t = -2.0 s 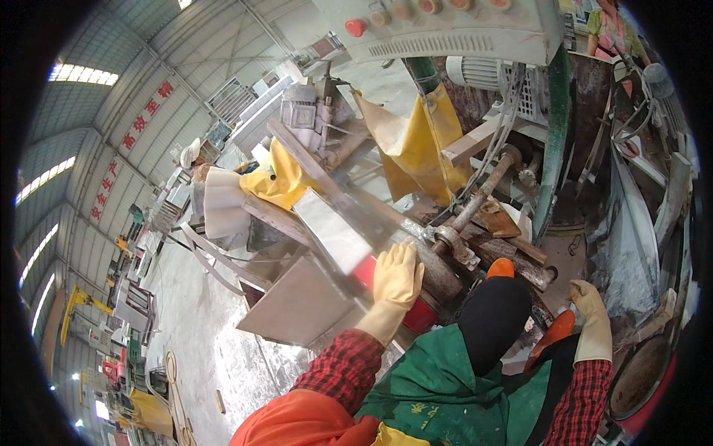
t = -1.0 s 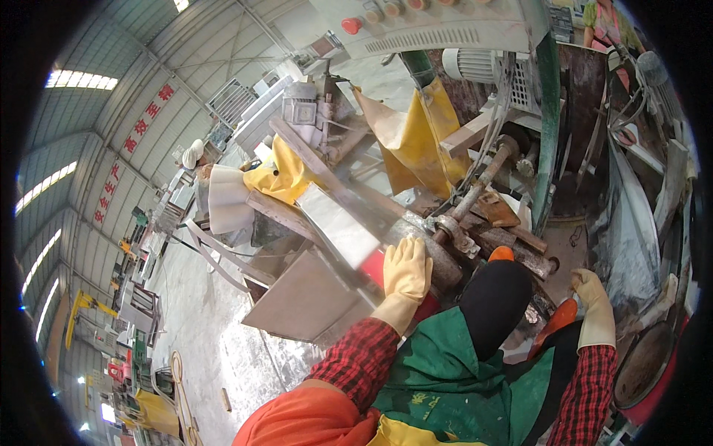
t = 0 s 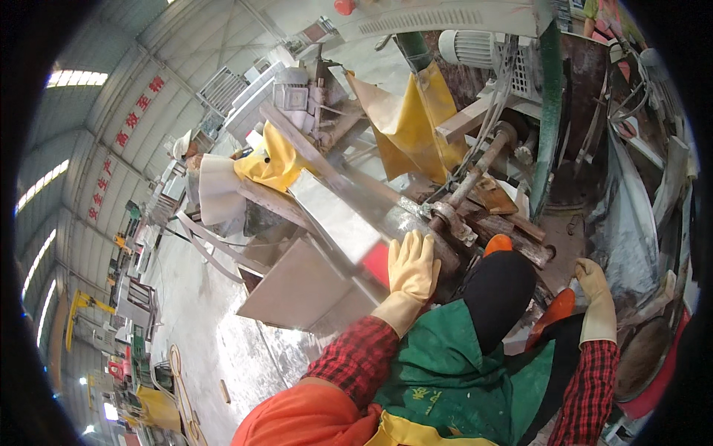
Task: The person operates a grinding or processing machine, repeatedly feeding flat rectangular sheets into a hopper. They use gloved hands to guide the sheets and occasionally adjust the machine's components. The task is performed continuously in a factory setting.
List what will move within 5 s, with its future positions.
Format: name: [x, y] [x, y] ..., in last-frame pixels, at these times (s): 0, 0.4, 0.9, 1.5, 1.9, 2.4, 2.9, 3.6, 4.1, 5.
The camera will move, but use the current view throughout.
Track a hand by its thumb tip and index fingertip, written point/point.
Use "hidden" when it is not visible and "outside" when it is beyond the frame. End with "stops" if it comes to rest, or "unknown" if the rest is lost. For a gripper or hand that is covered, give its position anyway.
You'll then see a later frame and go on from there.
pale rectangular stone tile: [352, 235] [352, 235] [342, 231] [348, 190] [506, 173] [618, 227] hidden hidden hidden hidden
left hand: [437, 261]/[428, 236] [444, 272]/[438, 247] [457, 285]/[456, 259] [416, 256]/[415, 238] [488, 183]/[489, 182] [541, 190]/[538, 190] [381, 226]/[370, 210] [383, 230]/[378, 221] [396, 239]/[398, 222] [412, 252]/[409, 235]
right hand: [577, 268]/[575, 259] [484, 188]/[486, 170] [368, 269]/[366, 230] [389, 213]/[389, 190] [503, 222]/[504, 176] [612, 236]/[612, 223] unknown

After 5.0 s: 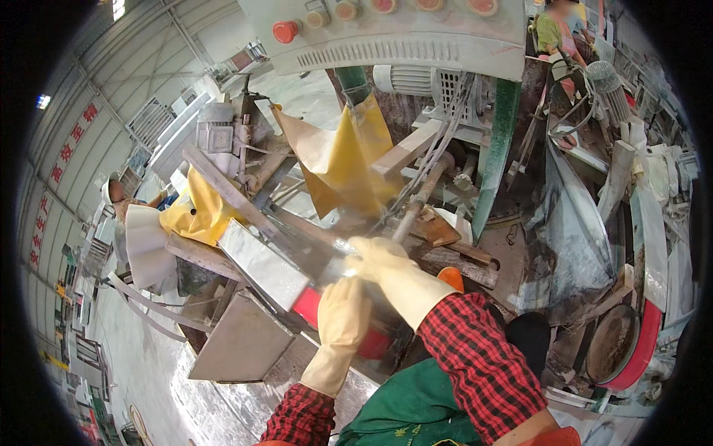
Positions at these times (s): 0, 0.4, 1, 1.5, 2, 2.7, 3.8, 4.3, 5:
pale rectangular stone tile: [278, 279] [278, 279] [286, 281] [293, 276] [431, 221] [660, 314] [659, 298] stops
left hand: [366, 303]/[360, 286] [374, 299]/[362, 273] [384, 309]/[381, 283] [386, 316]/[379, 298] [395, 319]/[386, 292] [327, 276]/[320, 264] [335, 286]/[329, 271] [352, 294]/[343, 276] [328, 265]/[324, 245]
right hand: [351, 260]/[357, 247] [291, 293]/[300, 257] [304, 292]/[311, 263] [305, 276]/[315, 260] [461, 224]/[460, 224] [652, 319]/[657, 318] [599, 239]/[598, 234] [366, 231]/[368, 231] [352, 262]/[355, 255]

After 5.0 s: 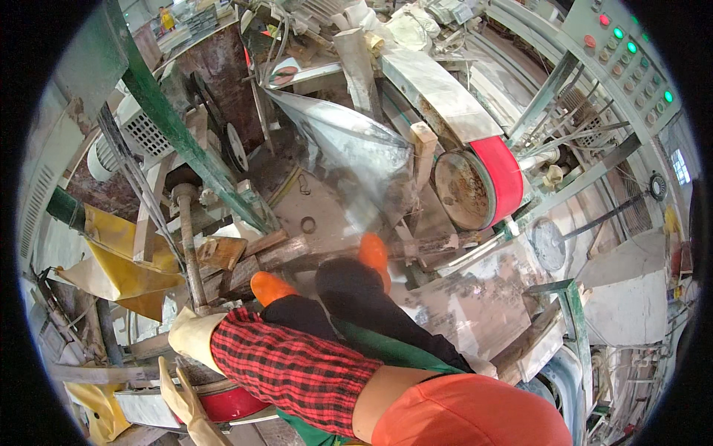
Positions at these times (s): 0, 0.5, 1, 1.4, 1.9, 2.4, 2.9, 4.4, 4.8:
pale rectangular stone tile: [146, 408] [146, 408] [146, 408] [146, 408] [146, 408] [146, 408] [146, 408] [146, 408] [181, 401]
left hand: [178, 372]/[161, 360] [183, 367]/[173, 359] [196, 372]/[185, 365] [200, 368]/[183, 361] [199, 365]/[185, 360] [202, 360]/[189, 355] [209, 361]/[192, 354] [236, 349]/[208, 341] [239, 351]/[216, 342]
right hand: [191, 350]/[189, 342] [199, 360]/[193, 348] [200, 352]/[199, 352] [200, 347]/[209, 347] [203, 343]/[207, 342] [197, 345]/[200, 344] [195, 348]/[199, 347] [199, 416]/[179, 402] [199, 417]/[175, 402]

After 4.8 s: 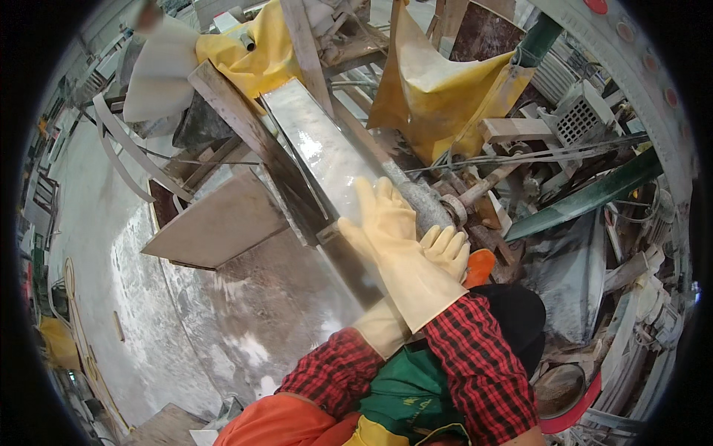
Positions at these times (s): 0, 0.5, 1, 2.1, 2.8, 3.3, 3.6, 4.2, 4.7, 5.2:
pale rectangular stone tile: [351, 187] [371, 190] [557, 236] [597, 285] [608, 291] [617, 299] [627, 344] [610, 369] stops
left hand: [464, 271]/[468, 244] [467, 267]/[470, 243] [529, 227]/[517, 218] [591, 257]/[581, 256] [599, 230]/[594, 221] [592, 287]/[580, 272] [562, 302]/[566, 285] [558, 287]/[558, 272] [530, 202]/[523, 186] [343, 184]/[336, 165]
right hand: [350, 221]/[364, 186] [387, 229]/[388, 181] [546, 255]/[551, 226] [595, 287]/[596, 280] [601, 309]/[599, 288] [597, 303]/[596, 296] [607, 337]/[613, 341] [595, 368]/[597, 371] [603, 311]/[599, 307] [550, 258]/[545, 250]

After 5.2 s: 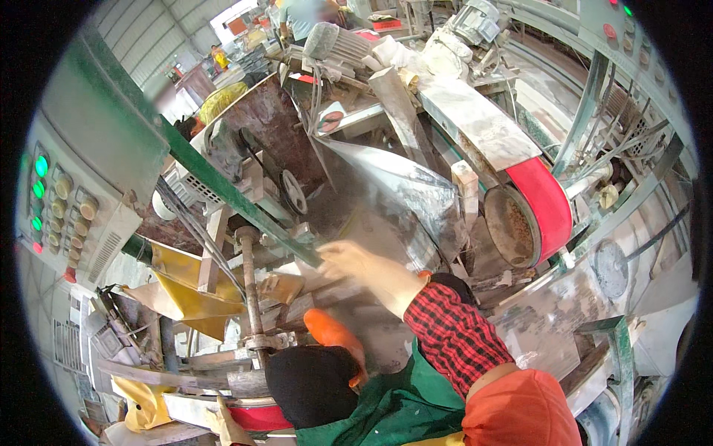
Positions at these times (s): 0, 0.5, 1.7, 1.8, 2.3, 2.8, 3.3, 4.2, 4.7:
pale rectangular stone tile: [194, 410] [190, 408] [489, 166] [510, 166] [532, 169] [519, 129] hidden hidden hidden
left hand: [228, 405]/[218, 400] [209, 409]/[205, 404] [250, 294]/[237, 271] [218, 329]/[211, 318] [211, 405]/[201, 401] [217, 394]/[211, 390] [225, 394]/[208, 396] [230, 391]/[211, 392] [232, 388]/[219, 392]
right hand: [320, 255]/[317, 252] [319, 242]/[317, 233] [489, 170]/[517, 158] [512, 169]/[534, 160] [528, 170]/[539, 165] [503, 155]/[505, 150] [375, 294]/[368, 285] [395, 275]/[386, 270] [388, 270]/[383, 264]

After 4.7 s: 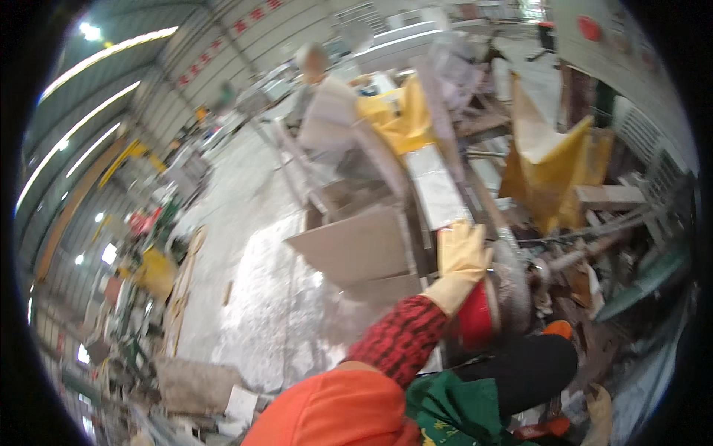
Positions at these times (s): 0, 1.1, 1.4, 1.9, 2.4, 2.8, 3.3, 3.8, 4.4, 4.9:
pale rectangular stone tile: [442, 201] [442, 201] [442, 201] [442, 201] [445, 201] [467, 212] [500, 214] [608, 388] hidden hidden
left hand: [490, 250]/[479, 232] [496, 259]/[490, 240] [493, 263]/[490, 251] [496, 267]/[492, 255] [475, 234]/[451, 204] [462, 248]/[479, 244] [489, 212]/[484, 182] unknown
right hand: [589, 397]/[592, 388] [591, 420]/[597, 411] [587, 415]/[593, 405] [575, 442]/[585, 433] [575, 420]/[584, 407] [583, 414]/[591, 401] [588, 401]/[597, 383] [643, 389]/[651, 381] unknown

